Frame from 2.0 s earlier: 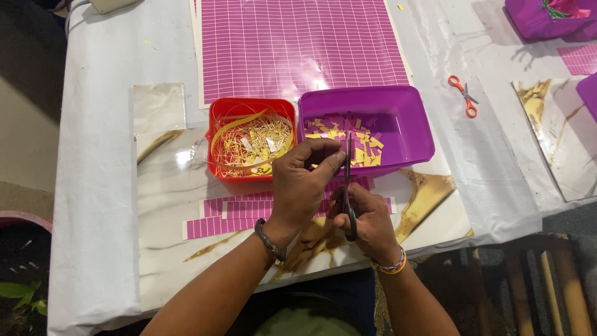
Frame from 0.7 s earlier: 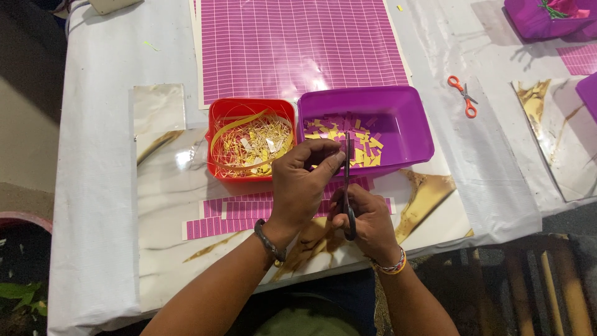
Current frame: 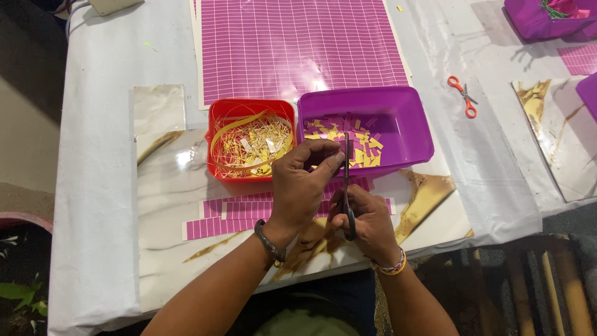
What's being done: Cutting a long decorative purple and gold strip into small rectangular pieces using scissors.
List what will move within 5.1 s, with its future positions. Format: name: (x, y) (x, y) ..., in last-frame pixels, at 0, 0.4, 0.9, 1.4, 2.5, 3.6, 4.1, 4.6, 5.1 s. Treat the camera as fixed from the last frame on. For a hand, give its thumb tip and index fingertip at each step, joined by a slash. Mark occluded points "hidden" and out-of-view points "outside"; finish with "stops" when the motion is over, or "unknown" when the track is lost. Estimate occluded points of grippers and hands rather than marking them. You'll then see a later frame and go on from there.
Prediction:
black-handled scissors: (347, 191) (347, 191) (344, 188) (306, 195) (290, 200) stops
short purple and gold strip: (342, 148) (342, 148) (301, 125) (242, 131) (266, 154) stops
left hand: (343, 155)/(341, 145) (342, 154)/(340, 146) (298, 126)/(296, 117) (244, 139)/(228, 115) (268, 156)/(260, 143) stops
right hand: (327, 218)/(333, 206) (326, 219)/(333, 208) (323, 216)/(330, 201) (285, 222)/(289, 198) (273, 232)/(272, 204) (276, 232)/(275, 208) stops

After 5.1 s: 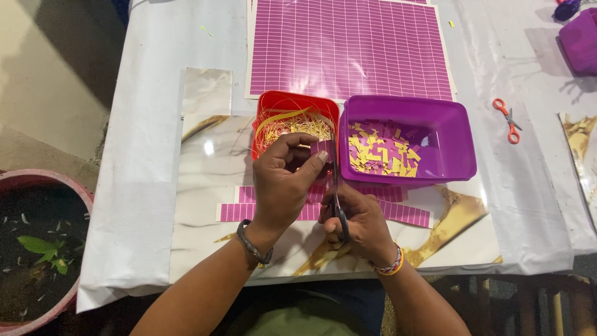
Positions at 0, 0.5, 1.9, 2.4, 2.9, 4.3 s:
black-handled scissors: (337, 196) (337, 194) (388, 189) (381, 193) stops
short purple and gold strip: (323, 150) (322, 150) (381, 140) (381, 145) (390, 149) (391, 151)
left hand: (324, 153)/(318, 141) (326, 153)/(318, 138) (372, 142)/(376, 130) (376, 149)/(370, 133) (383, 152)/(377, 140) (385, 152)/(378, 144)
right hand: (316, 228)/(318, 206) (316, 224)/(320, 206) (369, 215)/(366, 195) (360, 217)/(359, 200) stops

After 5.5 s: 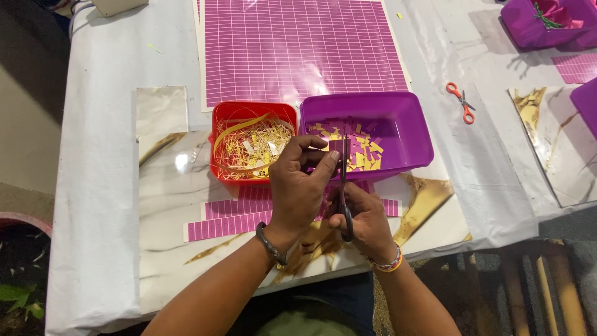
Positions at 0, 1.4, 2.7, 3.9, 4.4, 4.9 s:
black-handled scissors: (343, 191) (342, 191) (312, 200) (281, 198) stops
short purple and gold strip: (340, 148) (338, 148) (242, 130) (264, 155) stops
left hand: (335, 152)/(325, 144) (334, 152)/(325, 146) (241, 140)/(236, 130) (258, 160)/(248, 151) stops
right hand: (321, 221)/(328, 207) (321, 221)/(328, 208) (292, 238)/(298, 211) (264, 234)/(265, 206) stops

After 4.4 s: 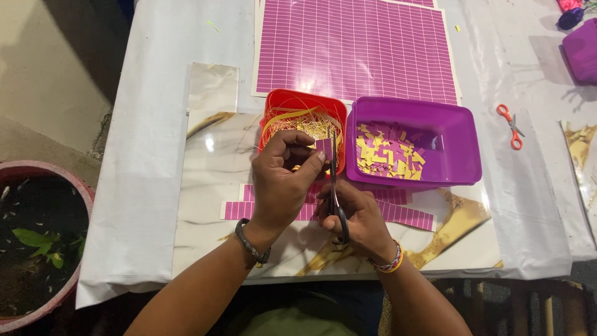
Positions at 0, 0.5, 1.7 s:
right hand: (315, 224)/(313, 198) (315, 226)/(313, 200) (322, 228)/(320, 210)

